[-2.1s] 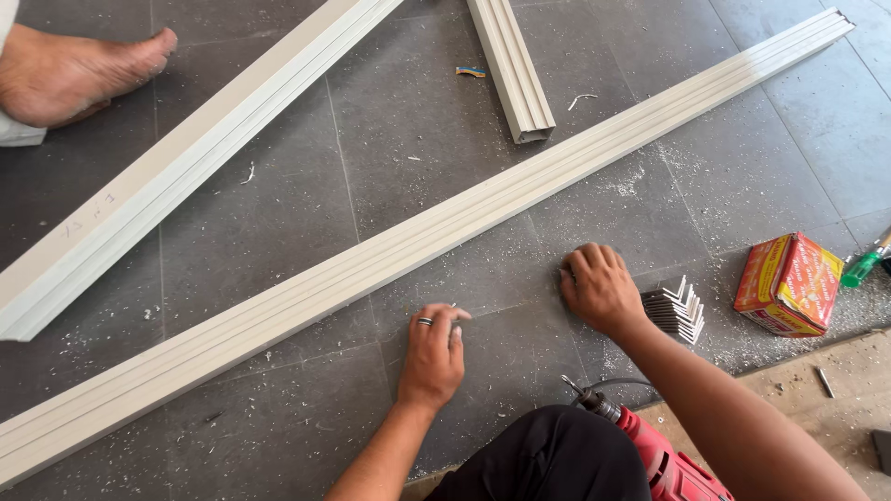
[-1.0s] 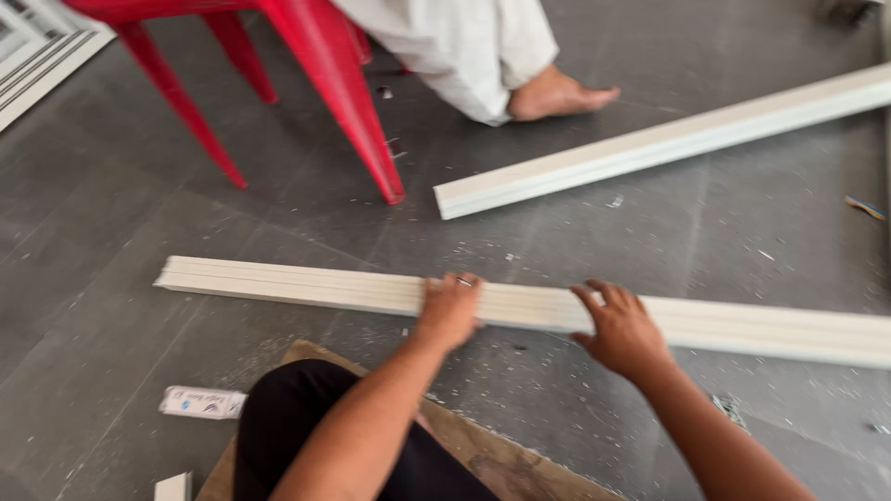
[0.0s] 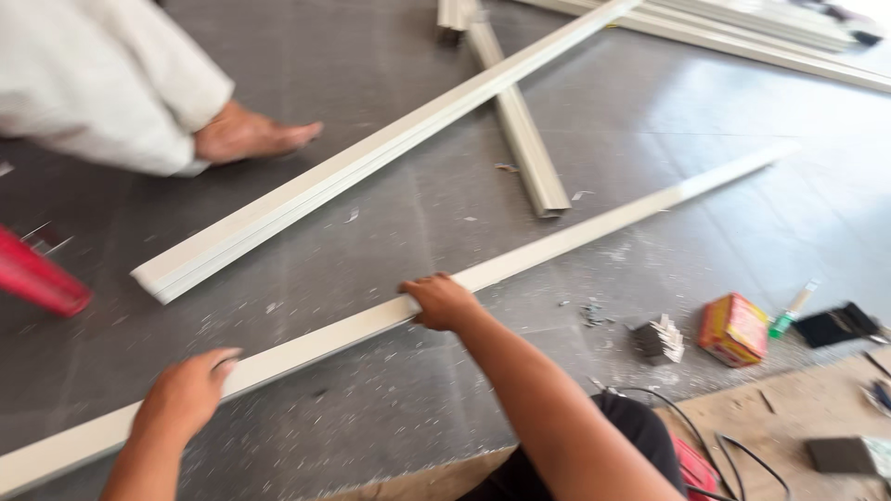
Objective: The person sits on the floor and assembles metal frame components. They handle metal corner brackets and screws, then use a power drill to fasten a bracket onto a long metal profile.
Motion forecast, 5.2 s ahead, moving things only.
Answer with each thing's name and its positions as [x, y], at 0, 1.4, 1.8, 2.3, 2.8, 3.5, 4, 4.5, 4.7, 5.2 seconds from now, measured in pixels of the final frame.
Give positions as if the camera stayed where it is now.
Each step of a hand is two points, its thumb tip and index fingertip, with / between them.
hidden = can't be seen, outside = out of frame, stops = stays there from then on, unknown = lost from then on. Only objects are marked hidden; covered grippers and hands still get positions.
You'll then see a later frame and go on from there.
long white grooved metal profile: [404, 309] [399, 302] [480, 283] [474, 285] [517, 274] [531, 272] [536, 271] [594, 251] stops
left hand: [234, 370]/[233, 354] [241, 375]/[230, 343] [256, 405]/[209, 369] [112, 441]/[81, 453] [272, 403]/[280, 393] [298, 389]/[299, 389] [310, 392]/[300, 396] [278, 396]/[277, 409] [282, 388]/[270, 393] [290, 381]/[278, 371]
right hand: [411, 324]/[401, 290] [418, 305]/[416, 276] [494, 292]/[499, 272] [401, 347]/[400, 301] [460, 322]/[474, 271] [424, 349]/[419, 298] [422, 351]/[419, 300] [425, 352]/[423, 299] [447, 326]/[454, 283] [653, 315]/[663, 301]

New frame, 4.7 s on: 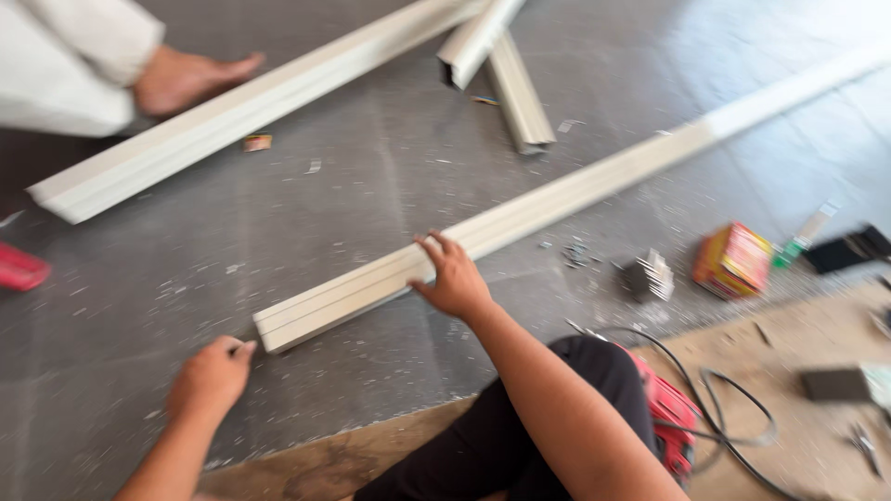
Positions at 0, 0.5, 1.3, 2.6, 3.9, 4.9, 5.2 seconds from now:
long white grooved metal profile: [585, 188] [585, 188] [585, 188] [484, 230] [479, 236] stops
metal corner bracket with holes: hidden hidden [523, 235] [280, 325] [279, 339] stops
left hand: [248, 348]/[239, 353] [254, 340]/[243, 331] [257, 332]/[246, 318] [280, 331]/[266, 333] [276, 336]/[280, 342] stops
right hand: [416, 282]/[422, 237] [642, 265]/[655, 250] [543, 229]/[536, 232] [278, 339]/[286, 307] [298, 357]/[284, 312] stops

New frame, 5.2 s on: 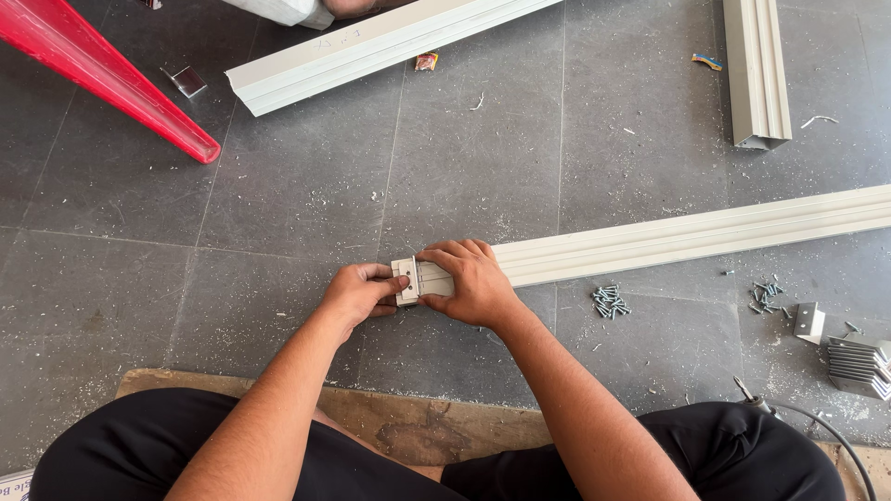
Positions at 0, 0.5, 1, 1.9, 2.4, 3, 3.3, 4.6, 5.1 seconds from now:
long white grooved metal profile: [668, 241] [668, 242] [669, 241] [671, 240] [671, 242] [669, 242] [694, 229] [833, 226] [826, 228]
right hand: [424, 304]/[421, 256] [425, 304]/[421, 255] [436, 298]/[422, 253] [422, 305]/[421, 256] [421, 306]/[421, 257] [435, 297]/[423, 256] [528, 249]/[525, 235] [739, 339]/[723, 330] [728, 359]/[718, 353]

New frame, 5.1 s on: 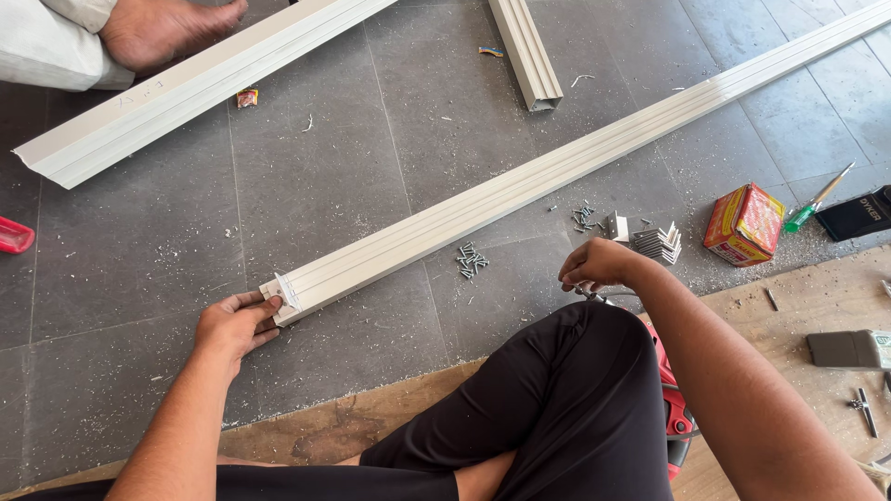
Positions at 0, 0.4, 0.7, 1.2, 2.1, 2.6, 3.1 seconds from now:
long white grooved metal profile: [585, 156] [588, 157] [573, 162] [582, 163] [561, 170] [518, 186] [530, 164]
red corded power drill: [672, 404] [672, 404] [672, 404] [693, 385] [721, 262] [569, 195] [143, 302]
right hand: [568, 280]/[562, 279] [570, 285]/[572, 281] [700, 308]/[706, 318] [693, 384]/[690, 404] [739, 300]/[725, 261] [685, 239]/[647, 156] [346, 298]/[318, 221]

